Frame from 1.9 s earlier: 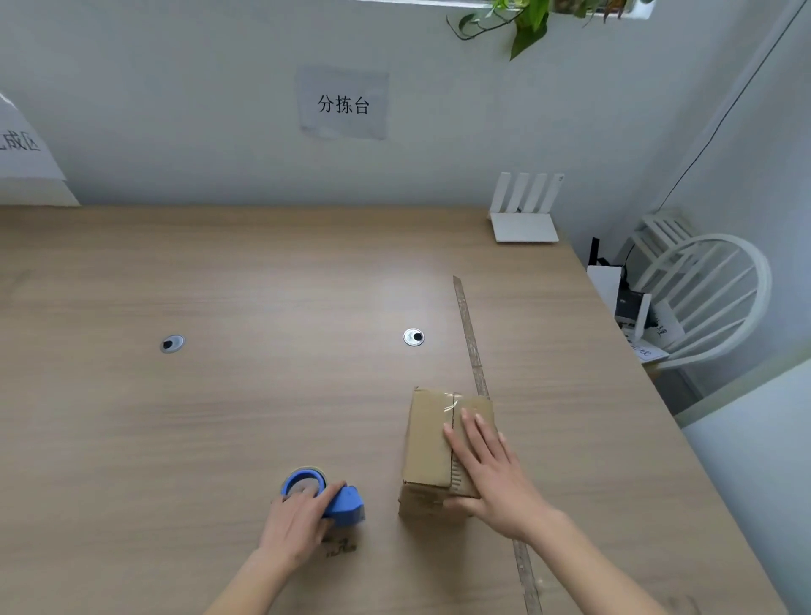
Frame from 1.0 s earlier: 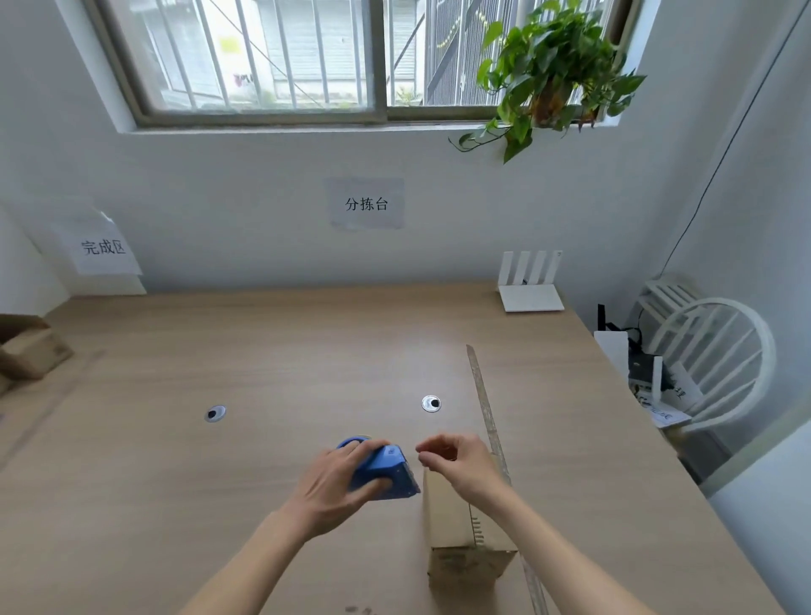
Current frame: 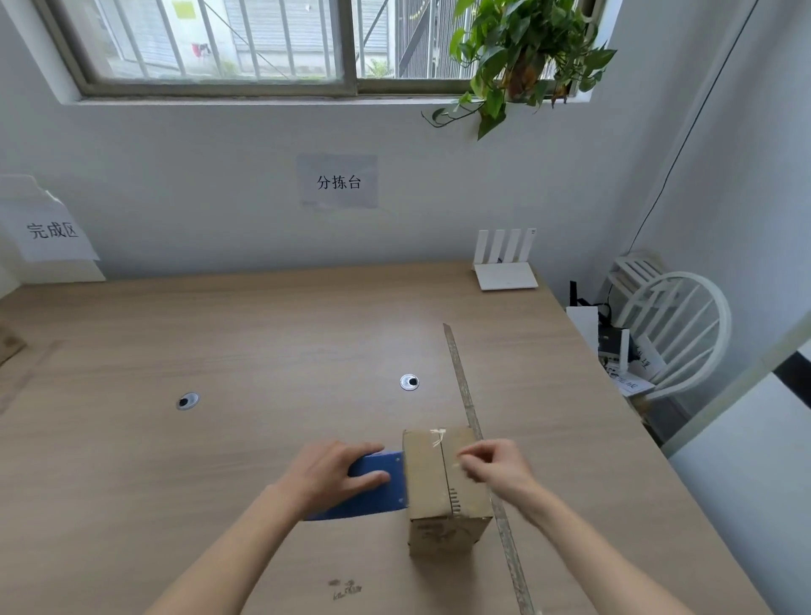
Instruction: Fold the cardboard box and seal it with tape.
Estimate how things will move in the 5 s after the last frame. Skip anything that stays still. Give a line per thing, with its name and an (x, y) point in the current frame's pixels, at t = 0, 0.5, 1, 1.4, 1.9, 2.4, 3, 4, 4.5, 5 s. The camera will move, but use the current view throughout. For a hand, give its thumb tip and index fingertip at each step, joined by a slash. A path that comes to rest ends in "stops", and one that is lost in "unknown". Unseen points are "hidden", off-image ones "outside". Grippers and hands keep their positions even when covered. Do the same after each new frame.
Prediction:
brown cardboard box: (445, 489) (445, 489) (445, 489) (448, 485) (445, 484) (452, 499) (445, 494) (439, 507) (441, 476) (429, 475)
blue tape dispenser: (361, 487) (349, 518) (364, 527) (374, 520) (354, 515) (394, 524) (377, 525) (331, 539) (320, 540) (320, 540)
left hand: (382, 471)/(382, 443) (376, 497)/(366, 486) (387, 507)/(371, 500) (397, 501)/(384, 492) (379, 494)/(368, 482) (419, 513)/(394, 506) (393, 511)/(375, 507) (341, 546)/(339, 513) (431, 484)/(418, 438) (409, 468)/(399, 438)
right hand: (466, 465)/(459, 462) (517, 501)/(518, 506) (497, 505)/(498, 509) (469, 466)/(501, 443) (408, 490)/(476, 454) (429, 520)/(495, 472) (432, 534)/(482, 469) (483, 509)/(449, 473) (440, 495)/(459, 450) (441, 473)/(443, 439)

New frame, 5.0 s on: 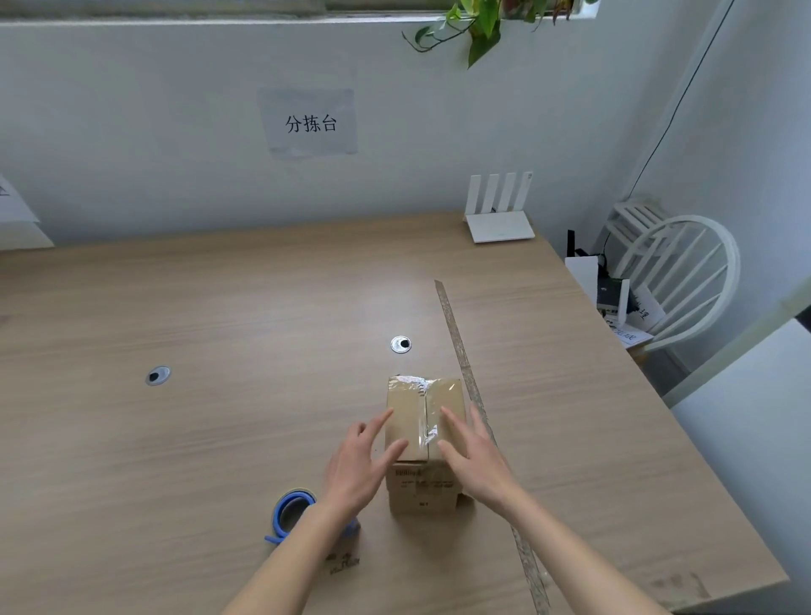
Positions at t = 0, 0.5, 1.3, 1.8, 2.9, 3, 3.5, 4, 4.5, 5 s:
brown cardboard box: (426, 444) (426, 442) (425, 451) (425, 451) (425, 451) (421, 449) (418, 463) stops
blue tape dispenser: (307, 519) (311, 521) (276, 417) (318, 442) (346, 445) (348, 445) (315, 470) (340, 477) (319, 476) (312, 486)
left hand: (404, 438)/(391, 405) (346, 537)/(331, 487) (302, 420)/(306, 384) (350, 416)/(347, 404) (377, 426)/(365, 419) (379, 428)/(368, 422) (347, 455)/(325, 451) (371, 462)/(334, 470) (345, 484)/(335, 459) (399, 441)/(390, 425)
right hand: (440, 441)/(440, 404) (400, 473)/(389, 444) (325, 393)/(316, 390) (472, 428)/(467, 427) (474, 430)/(485, 407) (425, 425)/(459, 398) (397, 464)/(451, 423) (395, 463)/(448, 423) (375, 469)/(445, 424) (423, 437)/(448, 415)

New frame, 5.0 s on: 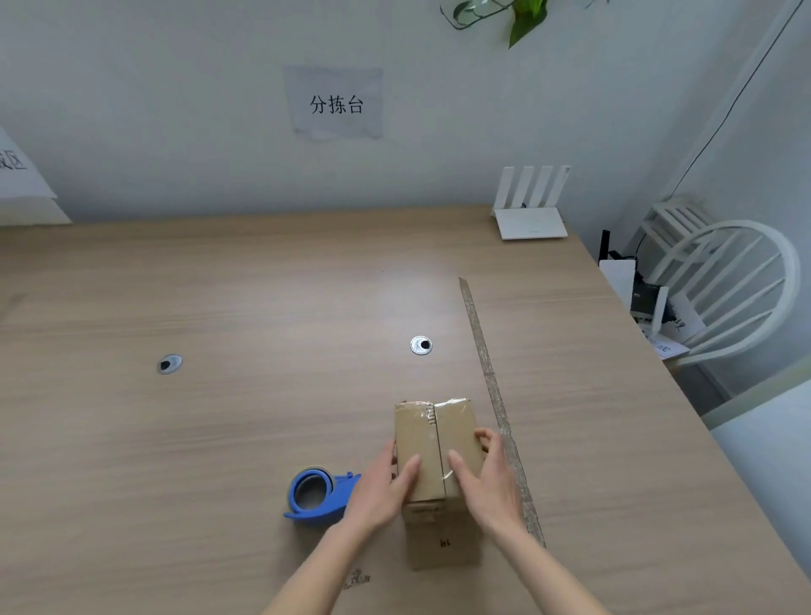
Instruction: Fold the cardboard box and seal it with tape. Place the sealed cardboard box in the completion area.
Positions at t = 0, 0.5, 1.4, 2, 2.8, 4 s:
brown cardboard box: (440, 479) (447, 333) (315, 340) outside outside outside
left hand: (421, 458)/(411, 437) (386, 335)/(400, 352) (330, 429)/(191, 348) outside outside outside
right hand: (447, 455)/(475, 432) (478, 316)/(515, 282) (385, 400)/(413, 156) outside outside outside

